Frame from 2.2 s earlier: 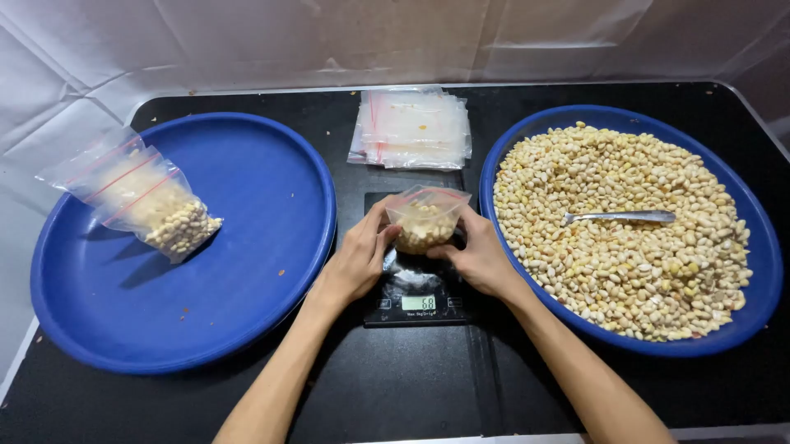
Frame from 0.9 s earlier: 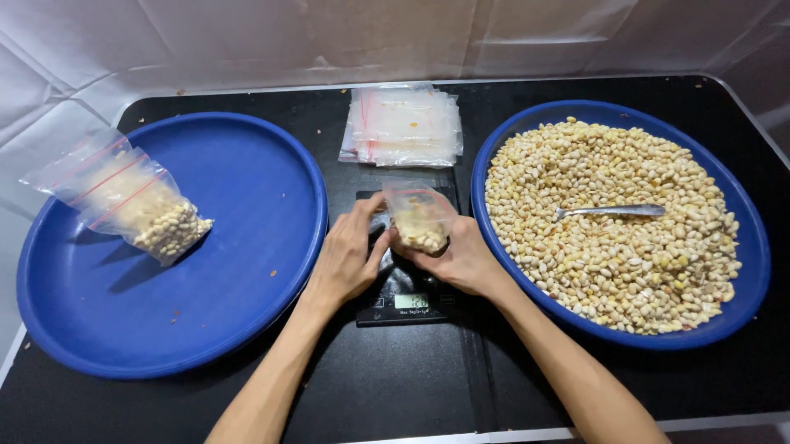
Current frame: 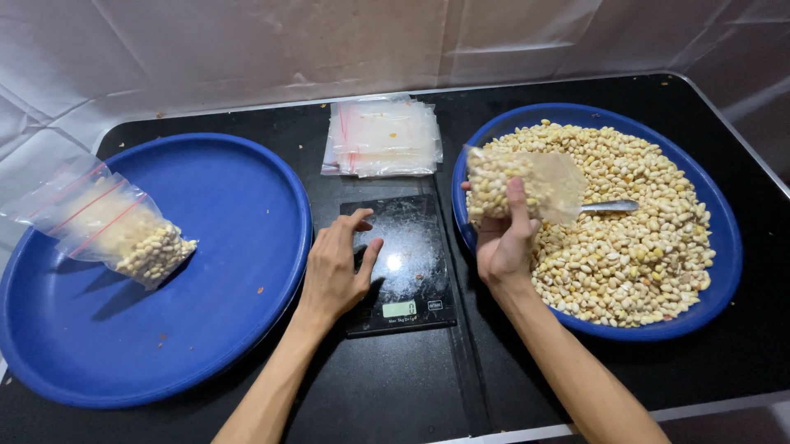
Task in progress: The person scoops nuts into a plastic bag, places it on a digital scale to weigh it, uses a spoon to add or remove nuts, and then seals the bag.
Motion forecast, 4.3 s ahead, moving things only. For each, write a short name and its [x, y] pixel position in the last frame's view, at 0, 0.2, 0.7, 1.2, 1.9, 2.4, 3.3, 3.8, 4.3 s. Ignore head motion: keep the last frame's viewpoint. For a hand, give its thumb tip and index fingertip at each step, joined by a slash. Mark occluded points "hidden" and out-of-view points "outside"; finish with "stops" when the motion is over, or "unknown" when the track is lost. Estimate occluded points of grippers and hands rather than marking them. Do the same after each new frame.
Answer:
clear zip bag of nuts: [521, 186] [515, 185] [520, 190] [470, 195] [407, 232] [408, 236] [409, 230] [432, 203] [517, 177]
left hand: [378, 240]/[371, 213] [381, 240]/[373, 214] [381, 240]/[375, 215] [380, 242]/[374, 215] [386, 250]/[383, 224] [381, 251]/[383, 215] [390, 253]/[384, 234] [382, 244]/[368, 203] [389, 248]/[381, 210]
right hand: [521, 179]/[504, 177] [516, 178]/[498, 176] [522, 177]/[503, 176] [426, 219]/[437, 202] [396, 260]/[395, 220] [406, 268]/[405, 211] [408, 252]/[406, 223] [405, 245]/[416, 226] [483, 187]/[497, 180]

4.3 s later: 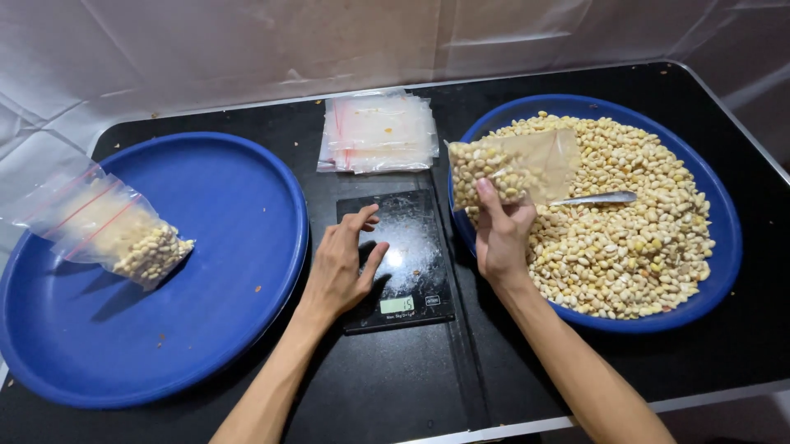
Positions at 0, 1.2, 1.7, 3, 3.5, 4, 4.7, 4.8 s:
clear zip bag of nuts: [511, 169] [404, 221] [403, 223] [405, 229] [505, 180] [521, 180] [408, 231] [405, 233]
right hand: [477, 180]/[491, 172] [413, 239]/[419, 234] [399, 246]/[409, 224] [393, 257]/[394, 219] [483, 172]/[495, 186] [497, 157]/[527, 176] [385, 250]/[392, 222] [387, 249]/[396, 225]

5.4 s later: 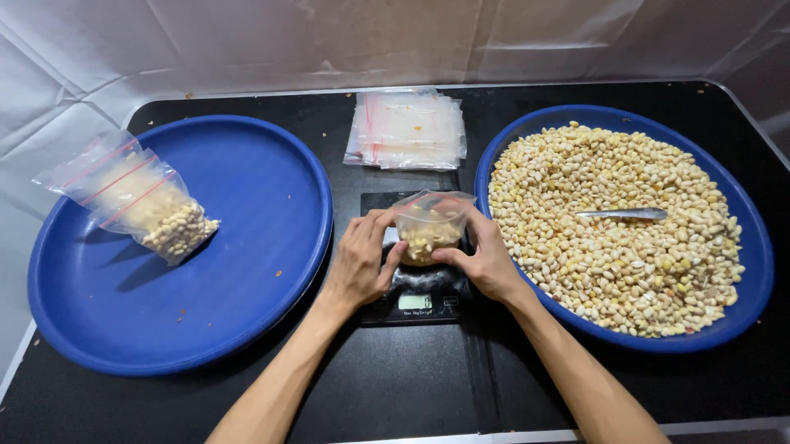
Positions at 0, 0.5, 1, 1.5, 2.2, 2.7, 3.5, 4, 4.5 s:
metal spoon: [615, 213] [615, 213] [615, 213] [615, 213] [615, 215] [615, 189] [713, 187] [719, 199] [622, 165]
left hand: [404, 243]/[401, 215] [406, 242]/[401, 214] [406, 242]/[403, 212] [407, 237]/[401, 227] [402, 242]/[396, 209] [401, 241]/[392, 209] [404, 243]/[394, 215] [403, 243]/[394, 213] [403, 244]/[376, 205]
right hand: [427, 255]/[435, 211] [426, 256]/[435, 212] [425, 257]/[435, 210] [428, 247]/[436, 220] [644, 231]/[614, 211] [629, 193]/[633, 185] [775, 166]/[776, 168] [780, 192]/[779, 183] [675, 149]/[682, 139]

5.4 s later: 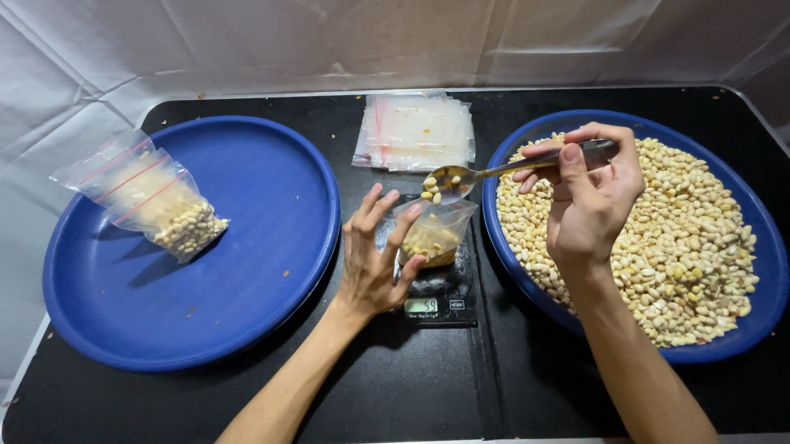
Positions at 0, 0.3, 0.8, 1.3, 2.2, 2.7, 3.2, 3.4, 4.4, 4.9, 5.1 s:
metal spoon: [518, 165] [520, 164] [519, 167] [520, 166] [509, 181] [473, 201] [505, 183] [510, 179] [515, 174] stops
left hand: [424, 258]/[414, 210] [424, 258]/[418, 209] [428, 260]/[419, 207] [426, 260]/[410, 208] [442, 265]/[401, 208] [435, 255]/[406, 204] [439, 257]/[415, 205] [439, 258]/[422, 208] [441, 261]/[427, 205] stops
right hand: [567, 141]/[574, 141] [571, 140]/[575, 141] [567, 143]/[572, 143] [567, 141]/[574, 141] [549, 159]/[552, 154] [482, 174]/[481, 168] [551, 152]/[552, 148] [566, 151]/[567, 148] [570, 149]/[575, 146] stops

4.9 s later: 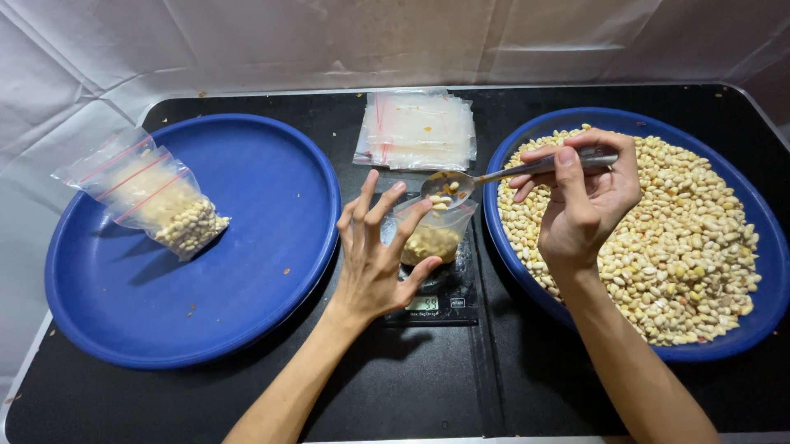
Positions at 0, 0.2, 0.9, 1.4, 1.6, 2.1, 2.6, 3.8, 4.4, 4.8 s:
metal spoon: [516, 171] [517, 171] [518, 169] [557, 160] [596, 158] [608, 158] [614, 158] [645, 174] [620, 193] [619, 195]
left hand: [444, 260]/[431, 203] [443, 260]/[430, 203] [445, 262]/[437, 211] [430, 258]/[413, 203] [427, 254]/[412, 203] [429, 256]/[419, 205] [432, 258]/[423, 206] [420, 249]/[395, 193] [393, 226]/[390, 220] [400, 224]/[396, 224]
right hand: [573, 144]/[578, 142] [576, 146]/[582, 142] [576, 142]/[581, 140] [607, 140]/[617, 137] [652, 139]/[664, 139] [663, 139]/[673, 141] [672, 141]/[681, 141] [689, 144]/[688, 136] [661, 165]/[677, 140] [458, 218]/[462, 219]

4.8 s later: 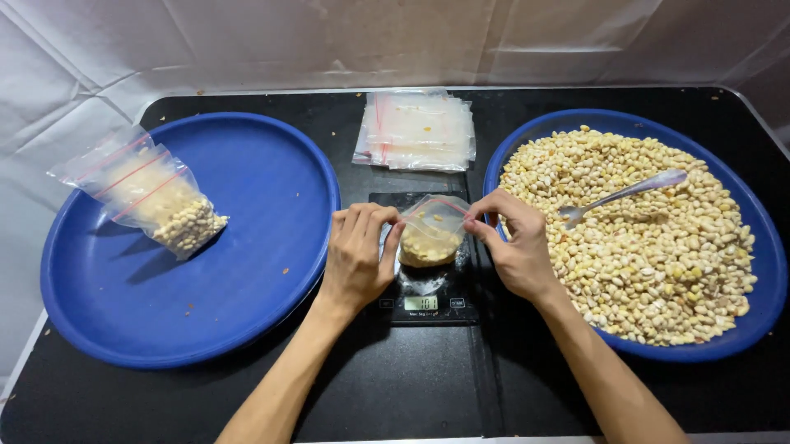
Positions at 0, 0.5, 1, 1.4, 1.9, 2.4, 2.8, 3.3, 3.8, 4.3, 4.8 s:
clear zip bag of nuts: [432, 231] [433, 235] [431, 239] [432, 241] [431, 242] [431, 245] stops
left hand: [401, 224]/[398, 224] [398, 223]/[394, 224] [396, 221]/[393, 222] [403, 226]/[396, 217] [401, 227]/[403, 224] [411, 231]/[410, 229] [421, 237]/[420, 234] [430, 243]/[425, 236] [433, 252]/[432, 243] [434, 249]/[429, 241] [424, 240]/[413, 235]
right hand: [459, 218]/[463, 219] [471, 212]/[475, 217] [465, 217]/[470, 221] [469, 219]/[469, 223] [462, 220]/[462, 222] [456, 228]/[457, 226] [451, 232]/[453, 236] [445, 237]/[444, 240] [438, 247]/[438, 249] [440, 244]/[444, 247] [456, 233]/[464, 238]

